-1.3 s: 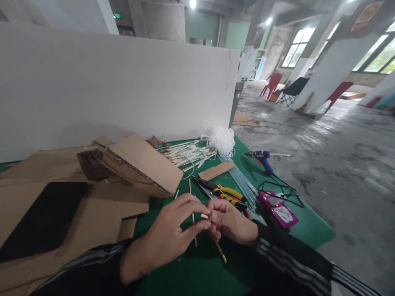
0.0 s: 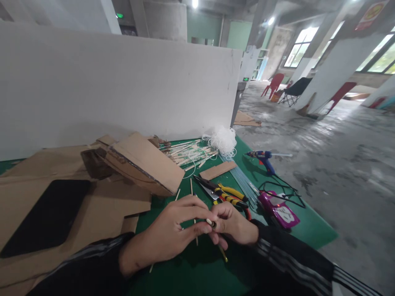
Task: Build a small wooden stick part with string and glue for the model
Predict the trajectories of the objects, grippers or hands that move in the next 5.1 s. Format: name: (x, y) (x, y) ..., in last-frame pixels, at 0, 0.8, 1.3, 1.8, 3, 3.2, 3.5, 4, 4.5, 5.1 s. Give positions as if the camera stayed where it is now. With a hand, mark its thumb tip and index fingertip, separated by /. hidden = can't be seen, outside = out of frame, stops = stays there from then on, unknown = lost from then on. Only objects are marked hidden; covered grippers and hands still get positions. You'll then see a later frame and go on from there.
short wooden stick with small cardboard piece: (212, 224) (206, 211) (206, 212) (207, 212) (202, 210) stops
left hand: (210, 224)/(218, 223) (206, 214)/(206, 213) (202, 214)/(207, 212) (205, 213)/(209, 211) (203, 210)/(205, 209) (200, 209)/(202, 212) (199, 208)/(201, 211) stops
right hand: (212, 225)/(210, 231) (204, 219)/(208, 217) (210, 218)/(210, 216) (209, 216)/(209, 211) (207, 217)/(207, 221) (205, 218)/(206, 222) (202, 216)/(201, 211) (202, 215)/(201, 211) (202, 216)/(202, 215) (202, 216)/(202, 215)

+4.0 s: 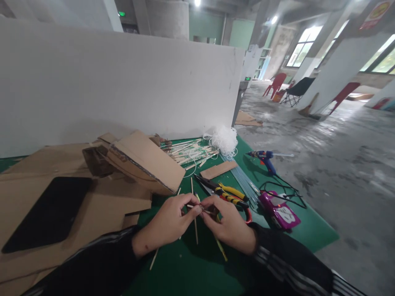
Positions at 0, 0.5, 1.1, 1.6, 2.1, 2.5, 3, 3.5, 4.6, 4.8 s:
left hand: (201, 206)/(202, 210) (201, 208)/(199, 212) (201, 206)/(199, 212) (201, 207)/(200, 212) (201, 210)/(201, 211) (201, 210)/(201, 213) (201, 210)/(201, 211) (203, 209)/(202, 211) (205, 216)/(205, 212) (203, 217)/(202, 212)
right hand: (202, 213)/(201, 210) (203, 215)/(203, 214) (203, 215)/(202, 213) (203, 215)/(206, 220) (204, 214)/(206, 217) (204, 214)/(206, 218) (205, 215)/(206, 213) (207, 215)/(205, 215) (211, 217)/(207, 211) (212, 218)/(206, 211)

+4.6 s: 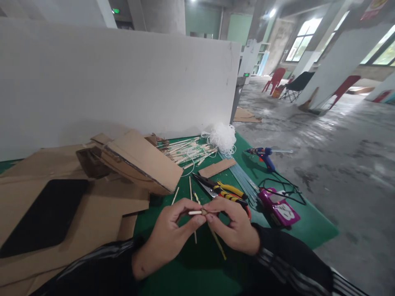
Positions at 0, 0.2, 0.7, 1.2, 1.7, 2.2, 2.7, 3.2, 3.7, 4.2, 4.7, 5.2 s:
right hand: (209, 217)/(204, 211) (209, 218)/(203, 211) (207, 217)/(203, 215) (205, 219)/(208, 222) (207, 217)/(210, 222) (206, 216)/(209, 220) stops

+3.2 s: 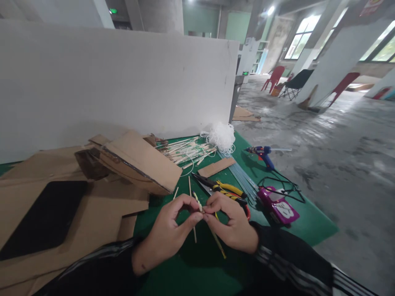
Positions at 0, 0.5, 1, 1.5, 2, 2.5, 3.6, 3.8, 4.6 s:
short wooden stick with small cardboard piece: (201, 210) (202, 210) (201, 210) (201, 210) (201, 211) (201, 211) (200, 213) (193, 204) (181, 228)
left hand: (199, 212)/(197, 212) (200, 212)/(198, 212) (199, 211)/(198, 211) (199, 214)/(197, 213) (200, 213)/(197, 212) (200, 212)/(197, 212) (198, 212)/(196, 211) (190, 204)/(187, 203) (182, 224)/(179, 227)

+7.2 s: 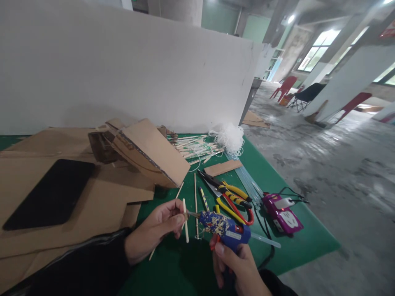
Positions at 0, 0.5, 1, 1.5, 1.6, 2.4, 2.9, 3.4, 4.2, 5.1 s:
right hand: (217, 242)/(210, 244) (216, 242)/(210, 245) (217, 242)/(211, 246) (215, 244)/(212, 248) (215, 244)/(213, 249) (214, 246)/(217, 257) (215, 245)/(217, 258) stops

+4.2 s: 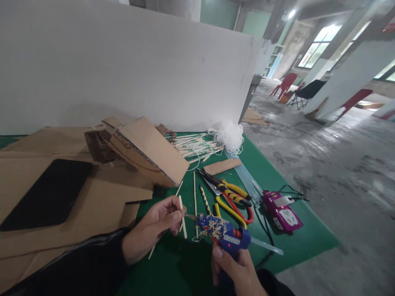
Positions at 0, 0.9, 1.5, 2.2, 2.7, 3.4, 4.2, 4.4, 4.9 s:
right hand: (214, 246)/(216, 261) (214, 246)/(215, 260) (215, 245)/(217, 261) (215, 246)/(217, 259) (216, 245)/(217, 258) (216, 244)/(217, 262) (217, 239)/(214, 245) (216, 241)/(212, 242) (215, 245)/(211, 249)

